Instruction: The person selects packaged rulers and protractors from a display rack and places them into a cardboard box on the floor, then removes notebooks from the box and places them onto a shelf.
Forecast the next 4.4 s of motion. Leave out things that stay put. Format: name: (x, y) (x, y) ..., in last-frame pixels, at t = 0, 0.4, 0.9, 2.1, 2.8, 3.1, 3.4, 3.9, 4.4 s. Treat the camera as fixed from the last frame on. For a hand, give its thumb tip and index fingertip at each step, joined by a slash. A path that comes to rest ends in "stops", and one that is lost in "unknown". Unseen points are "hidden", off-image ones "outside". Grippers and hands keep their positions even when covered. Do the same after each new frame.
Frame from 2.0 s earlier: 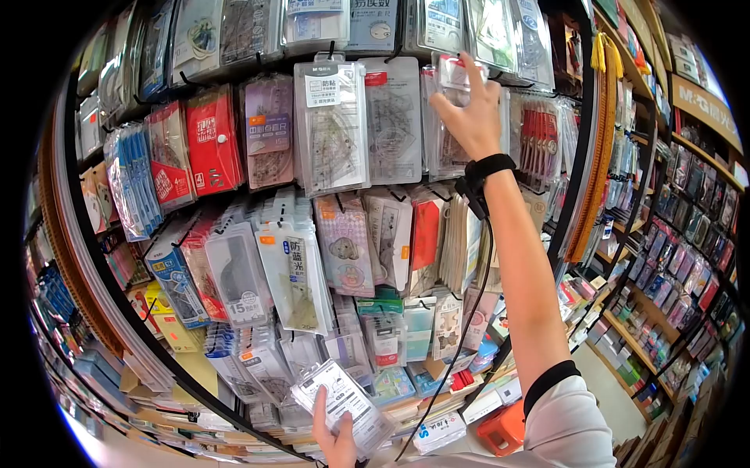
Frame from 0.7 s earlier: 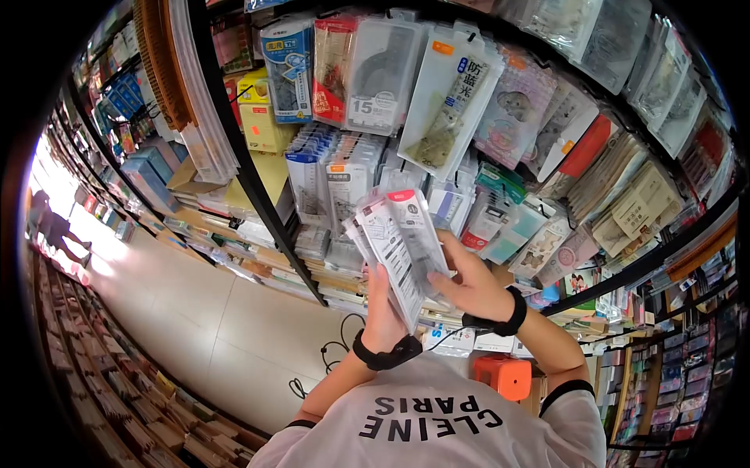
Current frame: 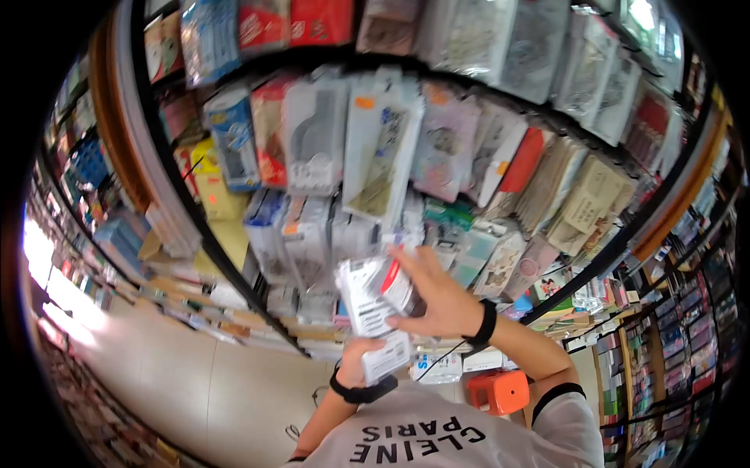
clear ruler set pack with red top: (401, 290) (627, 89) (602, 61) (586, 69) (586, 69) hidden hidden hidden hidden
clear ruler set pack with red top: hidden hidden hidden (373, 282) (614, 60) (591, 66) (596, 77) stops
clear ruler set pack with red top: (373, 318) (390, 320) (388, 317) (343, 321) (395, 317) (380, 317) (357, 297) (516, 222) (646, 107)
left hand: (377, 346)/(391, 314) (388, 348)/(411, 305) (385, 349)/(406, 304) (369, 350)/(359, 315) (398, 350)/(409, 340) (387, 342)/(400, 334) (332, 301)/(383, 282) (521, 230)/(515, 198) (628, 101)/(611, 42)
right hand: (396, 322)/(394, 248) (607, 76)/(651, 63) (587, 37)/(623, 17) (363, 325)/(366, 251) (610, 59)/(632, 27) (583, 57)/(616, 33) (467, 278)/(483, 213) (520, 284)/(500, 269) (633, 220)/(620, 177)

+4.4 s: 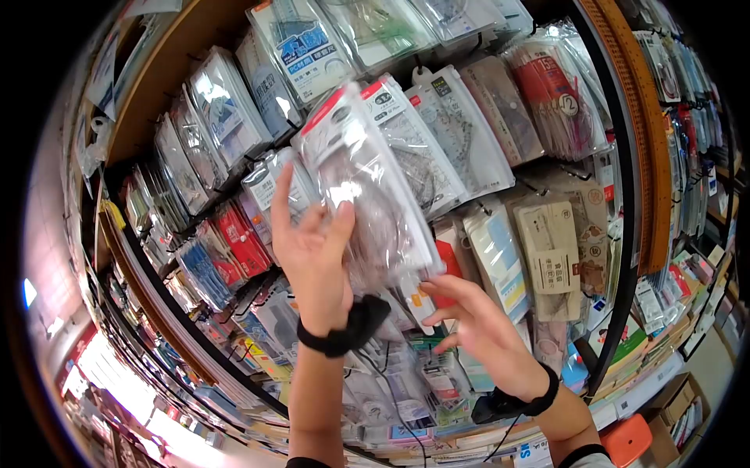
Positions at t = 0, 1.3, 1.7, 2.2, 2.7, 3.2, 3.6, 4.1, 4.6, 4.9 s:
clear ruler set pack with red top: (369, 187) (382, 152) (381, 158) (398, 170) stops
left hand: (351, 210)/(304, 172) (362, 155)/(337, 133) (359, 158)/(340, 137) (363, 255)/(349, 217) (610, 441)/(616, 435) (587, 447)/(583, 451) outside outside outside outside
right hand: (455, 331)/(434, 279) (471, 400)/(470, 371) (473, 406)/(472, 382) (516, 455)/(510, 455) (665, 360)/(672, 350) (643, 340)/(645, 334) (610, 403)/(609, 402) outside outside outside

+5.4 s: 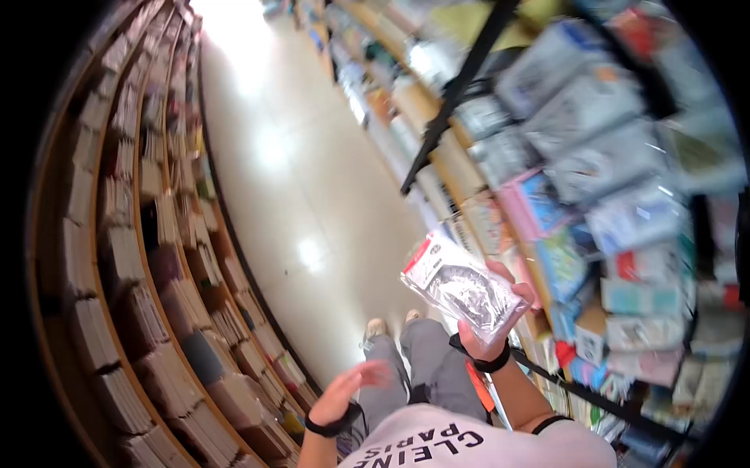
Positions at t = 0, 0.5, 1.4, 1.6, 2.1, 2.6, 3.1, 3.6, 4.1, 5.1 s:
pink-edged geometry set pack: hidden hidden hidden hidden hidden hidden hidden hidden (612, 441) (606, 463)

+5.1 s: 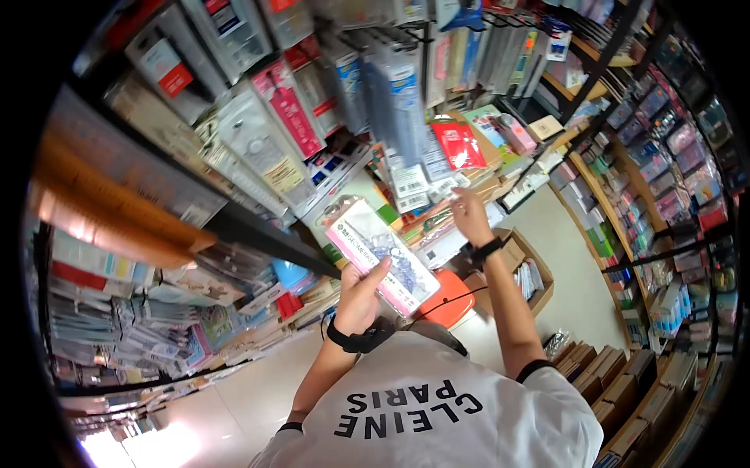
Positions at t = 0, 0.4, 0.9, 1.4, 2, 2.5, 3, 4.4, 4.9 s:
pink-edged geometry set pack: (382, 257) (313, 280) (295, 295) (333, 288) (310, 325) (191, 413) (153, 433) (127, 385) (160, 364)
blue 15 cm ruler set case: (436, 161) (436, 161) (424, 177) (459, 247) (346, 335) (185, 423) (71, 388) (67, 356) (67, 356)
left hand: (384, 262)/(386, 251) (327, 305)/(319, 254) (312, 317)/(295, 264) (352, 310)/(340, 273) (342, 337)/(335, 325) (206, 421)/(199, 411) (149, 433)/(153, 430) (131, 406)/(137, 400) (166, 401)/(174, 398)
right hand: (453, 202)/(454, 190) (428, 173)/(430, 154) (431, 169)/(439, 152) (486, 269)/(477, 254) (382, 351)/(375, 329) (212, 409)/(204, 400) (75, 385)/(79, 383) (150, 408)/(158, 411) (188, 393)/(192, 397)

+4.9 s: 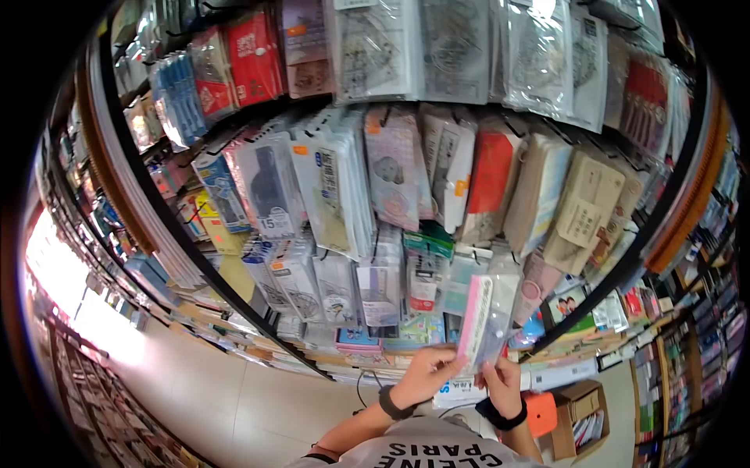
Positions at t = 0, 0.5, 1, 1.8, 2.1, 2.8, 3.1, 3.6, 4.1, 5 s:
pink-edged geometry set pack: (487, 322) (444, 317) (452, 325) (492, 338) (505, 333) (649, 100) (640, 97) (652, 98) (648, 89) (619, 86)
left hand: (464, 360)/(463, 363) (431, 354)/(434, 357) (439, 359)/(442, 361) (473, 372)/(465, 379) (485, 370)/(480, 380) (517, 379)/(527, 348) (601, 274)/(608, 261) (650, 28)/(647, 20) unknown
right hand: (484, 365)/(478, 372) (454, 357)/(452, 369) (460, 369)/(455, 373) (490, 385)/(484, 393) (503, 379)/(495, 389) (673, 144)/(667, 164) (672, 146)/(665, 164) (685, 149)/(679, 169) (681, 137)/(674, 157) (579, 351)/(604, 316)

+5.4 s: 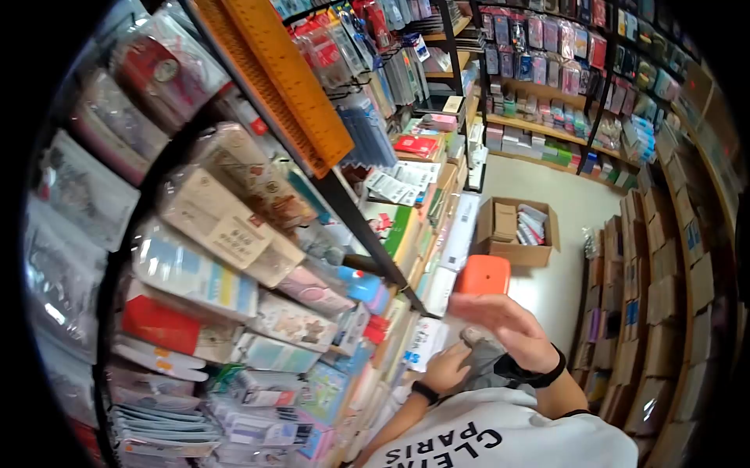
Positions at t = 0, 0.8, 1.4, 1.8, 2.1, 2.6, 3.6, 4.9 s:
bunch of purple ruler set packs: (398, 184) (404, 164) (410, 154) (427, 154) (411, 151) (354, 370) outside outside
purple ruler set pack: hidden hidden hidden (435, 199) (431, 205) (398, 363) hidden hidden
left hand: (469, 364)/(469, 349) (402, 193)/(390, 192) (415, 176)/(404, 180) (441, 207)/(429, 204) (455, 215)/(433, 208) (449, 360)/(408, 353) outside outside
right hand: (501, 333)/(469, 306) (416, 180)/(420, 164) (420, 190)/(419, 186) (461, 206)/(451, 188) (457, 211)/(451, 201) (418, 334)/(413, 330) unknown

